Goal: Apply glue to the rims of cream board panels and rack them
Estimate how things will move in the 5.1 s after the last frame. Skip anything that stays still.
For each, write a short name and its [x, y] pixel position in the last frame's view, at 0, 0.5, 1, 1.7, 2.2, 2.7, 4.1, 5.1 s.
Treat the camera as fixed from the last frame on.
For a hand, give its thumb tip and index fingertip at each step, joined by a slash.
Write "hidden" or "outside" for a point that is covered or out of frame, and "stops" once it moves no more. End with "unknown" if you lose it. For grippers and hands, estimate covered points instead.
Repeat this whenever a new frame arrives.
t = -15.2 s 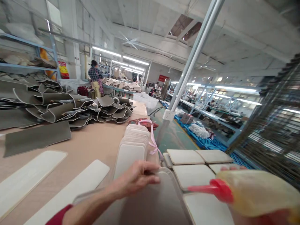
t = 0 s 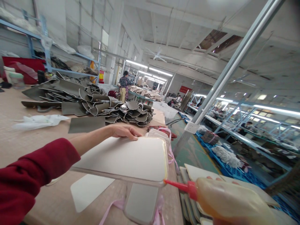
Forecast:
glue squeeze bottle with red nozzle: [227, 201] [216, 192] [206, 184] [185, 175] [177, 174] hidden [175, 171] [148, 178]
cream rounded board panel: [124, 159] [121, 167] [121, 172] [121, 170] [121, 168] [124, 165] [127, 151] [128, 158]
left hand: [138, 142]/[145, 143] [138, 143]/[144, 142] [135, 145]/[140, 142] [132, 141]/[136, 140] [130, 138]/[134, 138] [132, 135]/[134, 135] [129, 128]/[130, 128] [130, 140]/[137, 135]

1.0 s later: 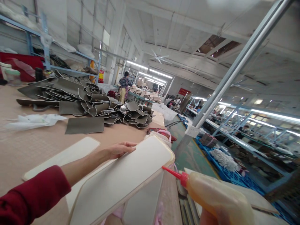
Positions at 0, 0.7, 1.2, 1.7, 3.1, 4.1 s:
glue squeeze bottle with red nozzle: [215, 196] [192, 185] [183, 184] hidden [181, 181] [150, 187]
cream rounded board panel: [122, 179] [121, 177] [121, 175] [125, 171] [128, 155] [129, 164]
left hand: [137, 150]/[141, 147] [133, 146]/[137, 144] [132, 142]/[135, 142] [133, 139]/[135, 139] [130, 131]/[131, 131] [131, 144]/[138, 139]
right hand: [219, 201]/[234, 195] [190, 185]/[199, 174] [183, 185]/[192, 174] unknown

